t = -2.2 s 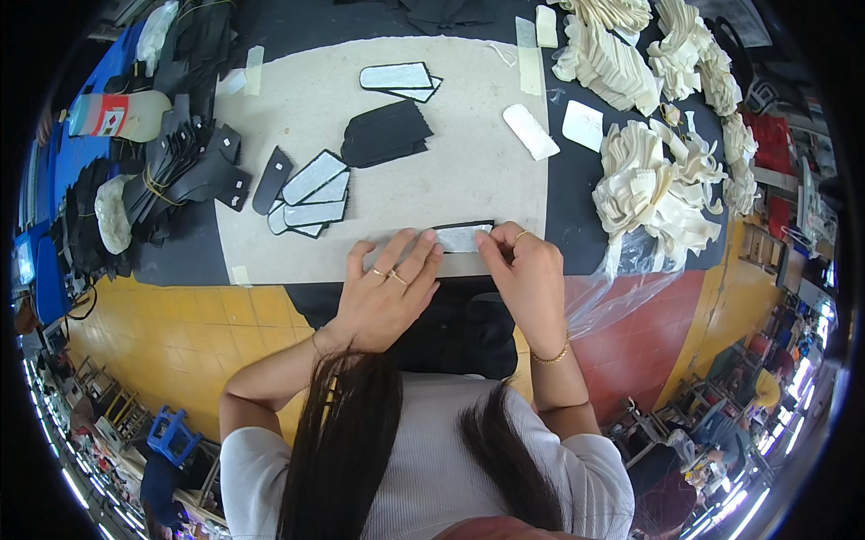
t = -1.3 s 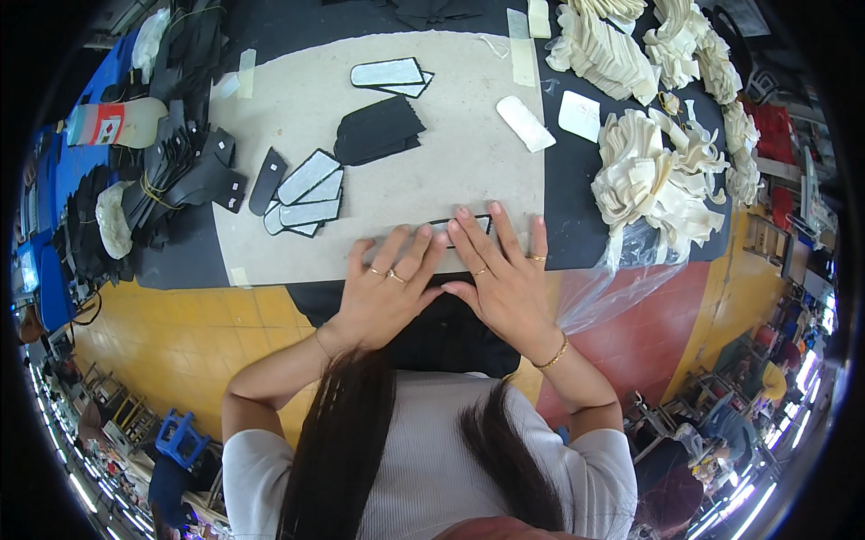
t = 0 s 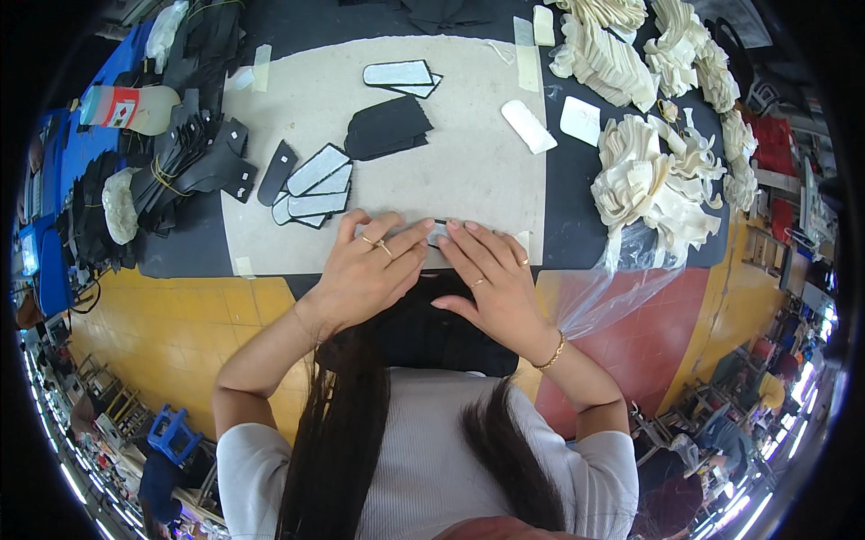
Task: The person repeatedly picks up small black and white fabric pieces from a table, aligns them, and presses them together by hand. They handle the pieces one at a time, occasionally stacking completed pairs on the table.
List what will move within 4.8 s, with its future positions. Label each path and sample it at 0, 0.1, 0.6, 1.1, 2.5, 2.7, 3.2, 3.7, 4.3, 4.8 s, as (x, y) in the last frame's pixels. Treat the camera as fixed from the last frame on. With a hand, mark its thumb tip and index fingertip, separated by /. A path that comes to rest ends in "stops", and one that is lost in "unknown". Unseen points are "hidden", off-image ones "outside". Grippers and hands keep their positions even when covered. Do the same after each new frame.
white fabric strip: (528, 127) (528, 127) (528, 127) (508, 143) (504, 274) (504, 282) (517, 286) (524, 300) (530, 295) (534, 292)
left hand: (411, 265)/(418, 247) (418, 264)/(419, 250) (440, 244)/(440, 225) (360, 187)/(348, 155) (510, 268)/(524, 250) (512, 268)/(507, 261) (526, 283)/(522, 265) (539, 288)/(543, 274) (531, 305)/(545, 273) (530, 285)/(520, 273)
right hand: (439, 305)/(440, 244) (447, 305)/(448, 244) (544, 165)/(561, 140) (530, 159)/(532, 146) (506, 278)/(510, 290) (507, 283)/(514, 294) (517, 294)/(523, 311) (525, 312)/(531, 318) (524, 310)/(533, 317) (533, 303)/(544, 314)

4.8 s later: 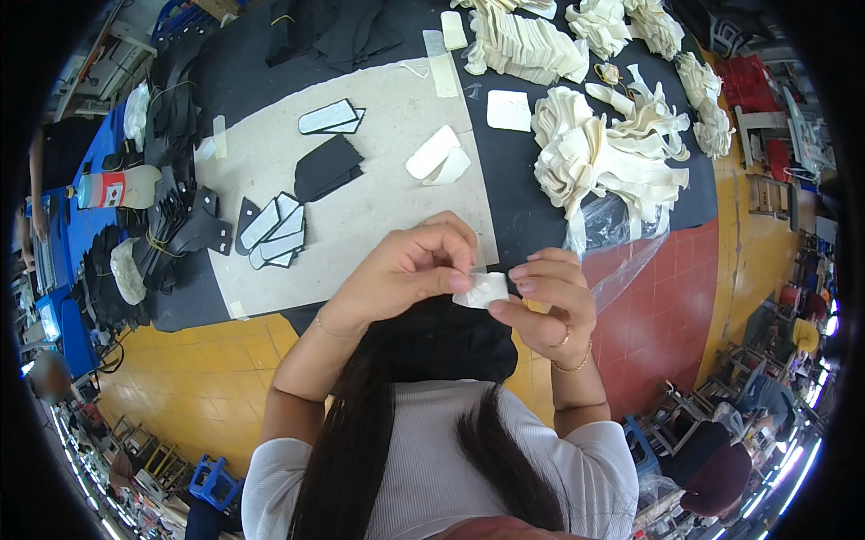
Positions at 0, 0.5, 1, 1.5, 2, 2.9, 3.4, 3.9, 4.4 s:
black fabric tab: hidden hidden hidden (333, 162) (394, 236) (410, 256) (399, 257) stops
white fabric strip: hidden hidden hidden hidden hidden (414, 234) (394, 257) stops
white fabric strip: (480, 290) (687, 261) (658, 247) (506, 202) (487, 208) stops
left hand: (467, 284)/(459, 274) (528, 254)/(524, 244) (545, 312)/(546, 301) (335, 176)/(324, 166) (397, 250)/(388, 229) (386, 292)/(394, 267) (391, 303)/(392, 270) (397, 303)/(390, 261) (405, 305)/(392, 258)
right hand: (488, 302)/(493, 310) (684, 273)/(699, 282) (654, 258)/(671, 259) (517, 211)/(523, 197) (498, 202)/(495, 169) (419, 243)/(423, 227) (409, 252)/(404, 243) stops

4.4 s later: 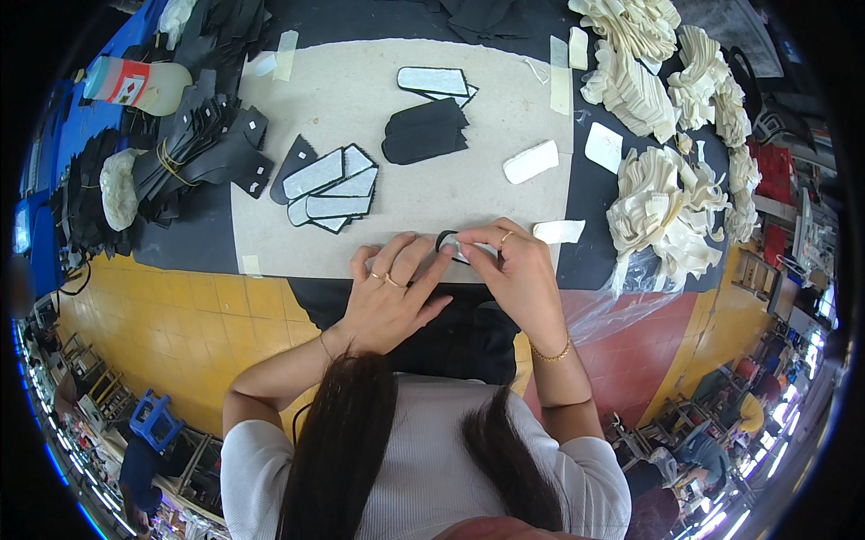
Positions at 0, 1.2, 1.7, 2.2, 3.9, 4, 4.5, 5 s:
black fabric tab: (462, 248) (470, 250) (434, 226) (321, 166) stops
white fabric strip: (462, 250) (470, 250) (434, 226) (321, 166) stops
black fabric tab: hidden hidden hidden (423, 126) (481, 249) (480, 245) stops
white fabric strip: (558, 232) (558, 232) (553, 232) (562, 241) (481, 249) (480, 245) stops
left hand: (440, 298)/(448, 249) (434, 284)/(456, 254) (422, 238)/(414, 215) (418, 152)/(416, 119) (440, 293)/(453, 252) (440, 288)/(455, 249) (458, 257)/(461, 227) (453, 260)/(465, 227)
right hand: (468, 249)/(467, 238) (479, 310)/(499, 257) (556, 239)/(566, 209) (560, 238)/(566, 232) (485, 250)/(501, 241) (507, 240)/(527, 223) (488, 258)/(495, 230) (494, 266)/(498, 259)

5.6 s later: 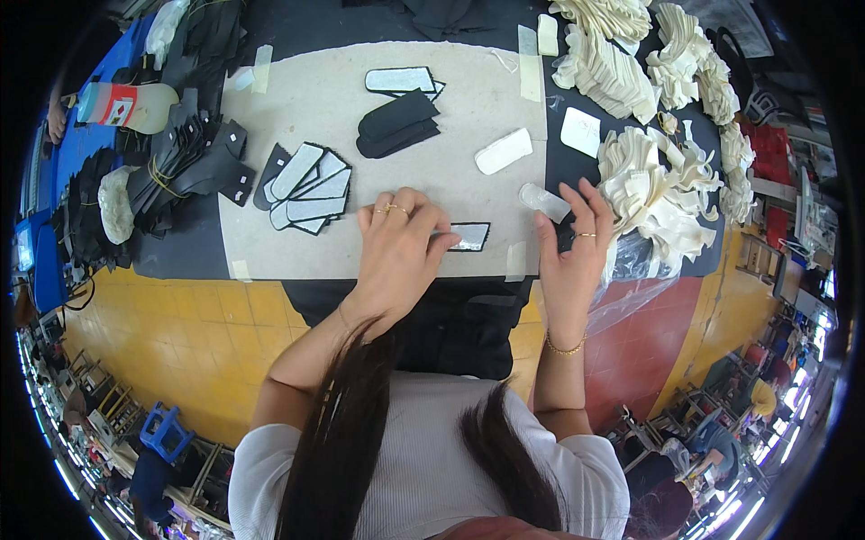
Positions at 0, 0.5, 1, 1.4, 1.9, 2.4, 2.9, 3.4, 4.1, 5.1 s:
black fabric tab: (462, 238) (456, 238) (457, 243) (351, 218) (317, 192) stops
white fabric strip: (462, 238) (456, 238) (457, 243) (351, 218) (317, 192) stops
white fabric strip: (503, 151) (507, 161) (491, 189) (488, 197) (457, 235) (467, 232) (458, 215) (465, 194) (359, 165) (464, 201)
white fabric strip: hidden hidden hidden hidden hidden (457, 258) (510, 241) (516, 125) stops
white backing paper: hidden hidden hidden hidden hidden hidden hidden hidden (602, 167) (568, 150)
left hand: (451, 241)/(443, 218) (450, 243)/(451, 225) (448, 248)/(454, 228) (351, 217)/(348, 198) (439, 232)/(434, 221) (442, 226)/(452, 241) (411, 201)/(430, 215) (432, 206)/(440, 215) (322, 183)/(343, 185) (428, 231)/(431, 207)
right hand: (545, 215)/(563, 188) (525, 171)/(512, 142) (494, 199)/(498, 181) (503, 204)/(499, 184) (479, 236)/(472, 209) (491, 241)/(464, 229) (509, 259)/(503, 251) (461, 242)/(475, 214) (590, 181)/(598, 183) (480, 222)/(492, 199)

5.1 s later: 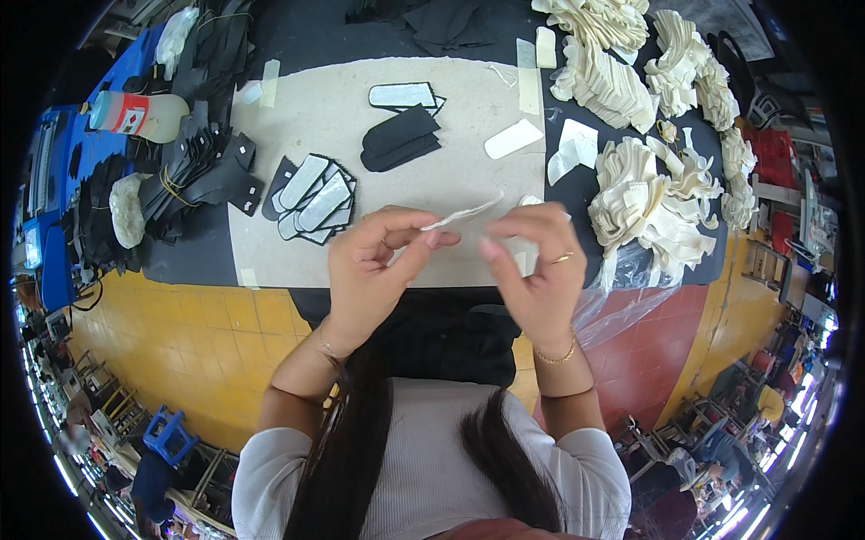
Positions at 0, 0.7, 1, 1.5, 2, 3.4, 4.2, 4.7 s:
white fabric strip: (464, 213) (481, 198) (477, 199) (471, 198) (470, 189) (468, 204) (424, 206) (480, 255)
left hand: (429, 242)/(432, 220) (449, 255)/(458, 219) (447, 251)/(456, 223) (436, 252)/(441, 211) (445, 258)/(453, 198) (431, 227)/(443, 218) (366, 202)/(385, 209) (443, 248)/(457, 253)
right hand: (478, 234)/(490, 211) (466, 238)/(466, 230) (478, 230)/(467, 234) (454, 241)/(460, 227) (456, 234)/(459, 222) (454, 246)/(459, 236) (643, 283)/(654, 280) (601, 289)/(590, 282)

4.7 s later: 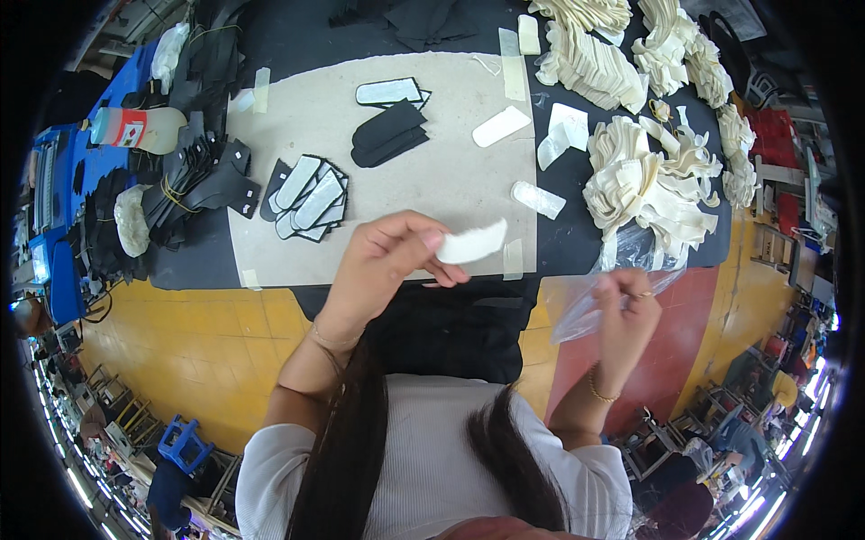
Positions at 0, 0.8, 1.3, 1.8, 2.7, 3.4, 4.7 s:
white fabric strip: (472, 243) (500, 233) (496, 229) (454, 229) (454, 228) (452, 226) (448, 239)
black fabric tab: hidden (386, 130) (451, 229) (451, 228) (454, 229) (452, 226) (444, 243)
left hand: (434, 237)/(449, 242) (378, 142)/(369, 117) (429, 240)/(430, 218) (416, 277)/(423, 250) (434, 284)/(433, 235) (437, 241)/(435, 213) (440, 272)/(444, 204)
right hand: (602, 274)/(591, 267) (489, 234)/(497, 222) (495, 222)/(499, 222) (452, 221)/(460, 224) (485, 224)/(507, 222) (468, 243)/(473, 214) (445, 263)/(449, 246)

